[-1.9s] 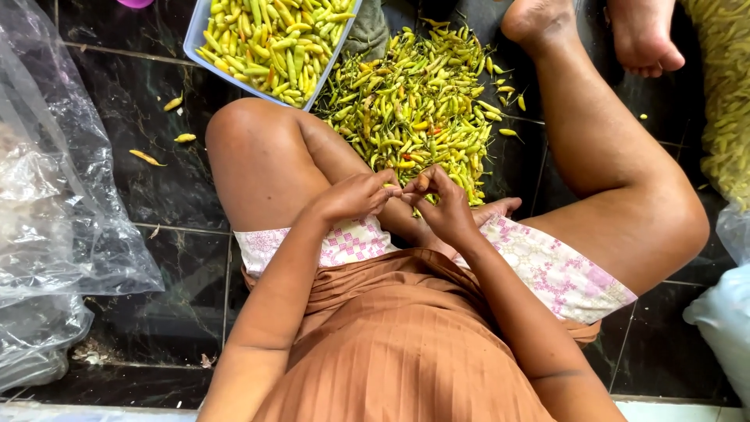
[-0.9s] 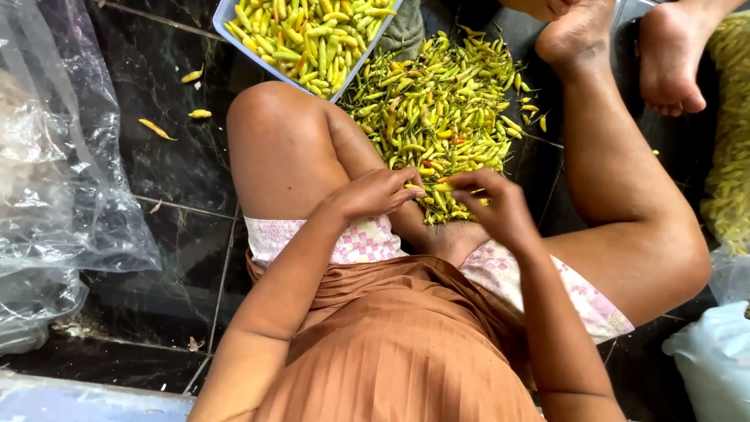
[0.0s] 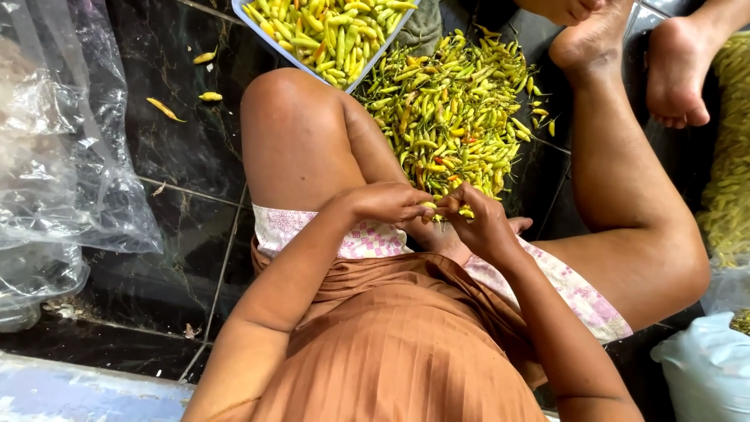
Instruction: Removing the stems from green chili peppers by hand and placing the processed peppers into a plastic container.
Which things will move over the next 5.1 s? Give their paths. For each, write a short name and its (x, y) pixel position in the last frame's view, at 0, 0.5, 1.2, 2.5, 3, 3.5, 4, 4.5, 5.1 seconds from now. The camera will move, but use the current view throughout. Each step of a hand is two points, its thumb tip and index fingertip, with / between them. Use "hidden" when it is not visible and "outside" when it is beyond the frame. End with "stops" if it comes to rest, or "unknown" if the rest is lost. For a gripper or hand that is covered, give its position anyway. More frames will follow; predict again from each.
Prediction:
yellow-green chili pepper: (466, 212) (444, 144) (408, 35) hidden hidden hidden hidden hidden hidden
left hand: (428, 210)/(420, 223) (430, 200)/(441, 190) (408, 141)/(427, 138) (433, 172)/(432, 181) (429, 195)/(425, 208) (428, 202)/(424, 215) (426, 199)/(419, 212) (419, 197)/(409, 209) (421, 194)/(422, 200)
right hand: (442, 210)/(449, 210) (460, 177)/(450, 160) (489, 31)/(450, 20) (439, 175)/(443, 168) (439, 195)/(459, 189) (443, 201)/(461, 191) (443, 199)/(463, 197) (438, 199)/(433, 184) (494, 88)/(504, 54)

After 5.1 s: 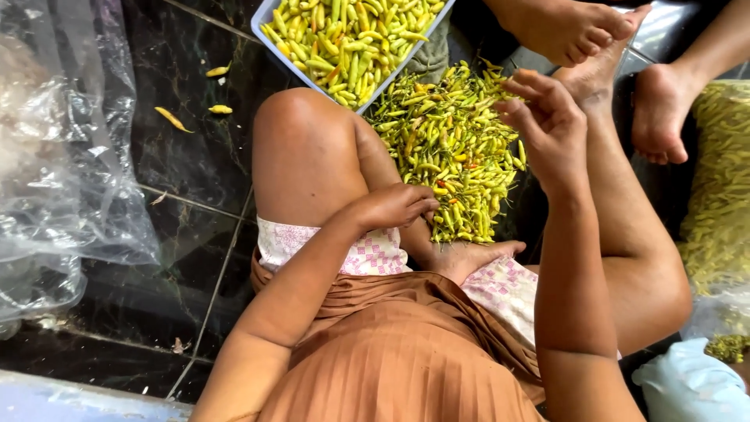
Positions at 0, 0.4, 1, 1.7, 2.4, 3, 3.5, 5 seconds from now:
pale green chili pepper: hidden (515, 152) (522, 168) (432, 215) (411, 221) (419, 223) (408, 242) hidden
light green chili pepper: hidden hidden hidden (523, 167) (514, 170) (454, 190) (432, 218) hidden
left hand: (431, 208)/(431, 214) (427, 205)/(424, 212) (430, 201)/(427, 208) (439, 208)/(433, 207) (417, 202)/(447, 182) (426, 206)/(448, 178) (424, 226)/(424, 236) (416, 220)/(416, 225)
right hand: (507, 113)/(516, 84) (509, 165)/(519, 152) (510, 182)/(513, 172) (433, 222)/(437, 224) (522, 175)/(514, 161) (468, 193)/(476, 180) (435, 218)/(454, 213) (429, 214)/(438, 188)

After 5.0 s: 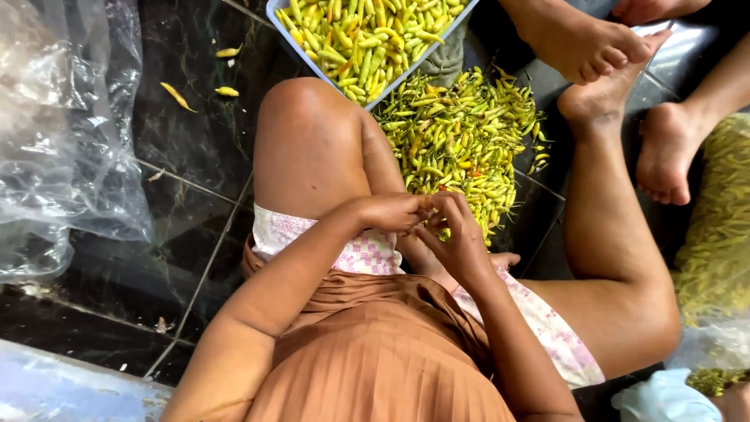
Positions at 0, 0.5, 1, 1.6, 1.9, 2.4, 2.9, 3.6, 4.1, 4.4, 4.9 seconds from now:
plump yellow-green chili pepper: hidden hidden hidden (485, 179) (497, 194) (432, 205) (435, 216) (436, 213) (441, 203) (437, 198) (441, 195)
slender green chili pepper: hidden hidden hidden hidden hidden hidden hidden hidden (481, 215) (455, 208) (470, 232)
left hand: (426, 219)/(424, 225) (444, 214)/(454, 191) (426, 205)/(452, 186) (424, 214)/(439, 218) (424, 211)/(441, 215) (422, 215)/(428, 214) (423, 215)/(423, 218) (422, 208)/(434, 210) (423, 204)/(441, 206) (422, 204)/(434, 213) (423, 203)/(447, 197)
right hand: (440, 215)/(452, 190) (435, 229)/(445, 207) (490, 118)/(506, 77) (475, 174)/(472, 164) (494, 193)/(502, 183) (433, 210)/(443, 205) (441, 221)/(451, 229) (431, 144)/(433, 133) (476, 213)/(495, 207) (467, 210)/(481, 217) (458, 206)/(462, 216)

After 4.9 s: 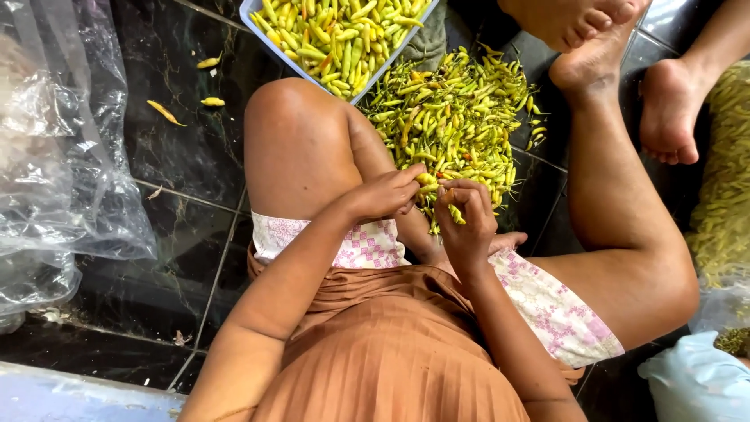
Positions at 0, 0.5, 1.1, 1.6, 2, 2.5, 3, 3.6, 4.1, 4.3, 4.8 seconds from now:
plump yellow-green chili pepper: (427, 179) (424, 170) (425, 178) (426, 185) (430, 180) (429, 190) (426, 198) (426, 189) (428, 184) (429, 183) (423, 185)
thin green chili pepper: hidden hidden hidden hidden hidden hidden hidden (485, 146) (445, 178) (441, 177) (457, 207)
left hand: (410, 190)/(433, 181) (418, 177)/(431, 179) (413, 188)/(425, 188) (411, 193)/(426, 198) (417, 181)/(430, 183) (415, 193)/(439, 176) (416, 199)/(427, 200) (413, 195)/(435, 182) (416, 192)/(437, 185) (417, 192)/(434, 189) (420, 196)/(425, 187)
right hand: (441, 188)/(446, 198) (453, 182)/(461, 197) (438, 180)/(450, 184) (445, 190)/(465, 183) (451, 164)/(465, 149) (498, 171)/(505, 136) (374, 123)/(373, 117) (465, 164)/(477, 136) (455, 181)/(467, 158) (452, 182)/(457, 168) (441, 184)/(431, 178)

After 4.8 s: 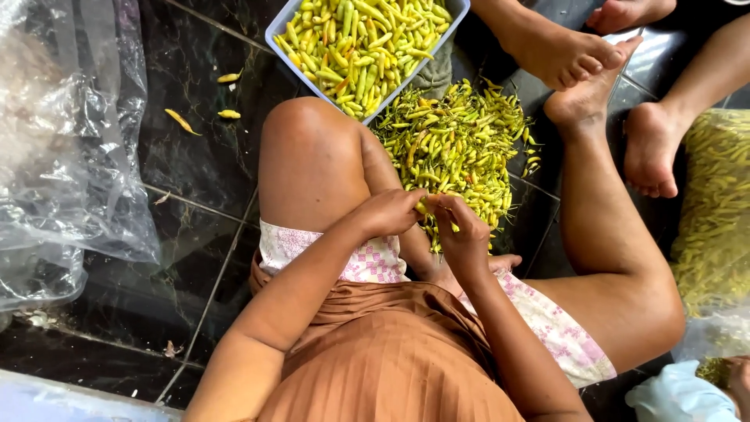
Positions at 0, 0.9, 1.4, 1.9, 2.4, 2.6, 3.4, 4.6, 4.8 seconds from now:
left hand: (418, 217)/(422, 209) (424, 217)/(423, 217) (417, 208)/(430, 200) (409, 199)/(431, 185) (417, 204)/(421, 181) (421, 202)/(425, 181) (418, 207)/(426, 202) (413, 208)/(422, 208) (411, 208)/(423, 209)
right hand: (438, 204)/(429, 198) (447, 201)/(464, 200) (421, 210)/(435, 186) (424, 204)/(429, 191) (427, 198)/(427, 179) (459, 159)/(462, 142) (461, 101)/(458, 84) (462, 208)/(460, 191) (471, 206)/(466, 199)

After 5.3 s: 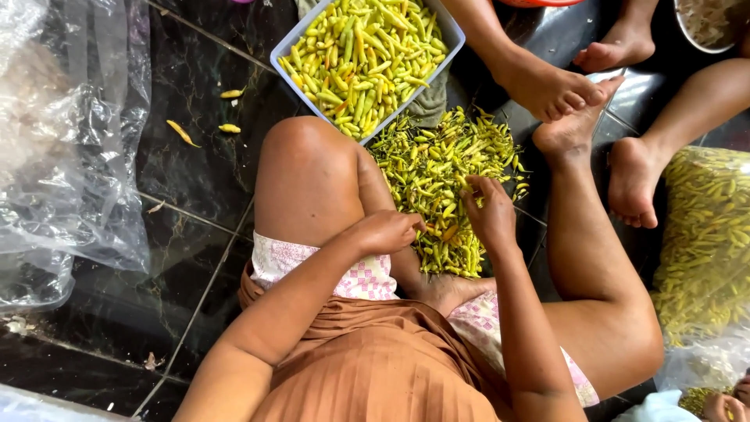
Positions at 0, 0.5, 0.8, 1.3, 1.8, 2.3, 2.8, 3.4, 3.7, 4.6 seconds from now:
yellow-green chili pepper: (478, 199) (431, 229) (419, 227) (420, 242) (418, 252) (425, 245) (426, 236) (431, 223) (428, 235) (430, 238)
short green chili pepper: hidden hidden hidden hidden hidden hidden (460, 207) (442, 223) (433, 229) hidden
left hand: (408, 231)/(417, 230) (410, 235)/(417, 230) (411, 235)/(419, 230) (412, 251)/(411, 258) (408, 259)/(407, 268) (413, 249)/(414, 260) (413, 238)/(418, 251) (414, 230)/(436, 224) (412, 235)/(432, 232) (413, 238)/(421, 248)
right hand: (465, 192)/(470, 179) (437, 241)/(437, 226) (423, 235)/(423, 223) (425, 249)/(424, 242) (431, 261)/(424, 253) (445, 162)/(431, 150) (457, 213)/(459, 196) (448, 227)/(451, 221) (439, 235)/(443, 229) (442, 236)/(463, 235)

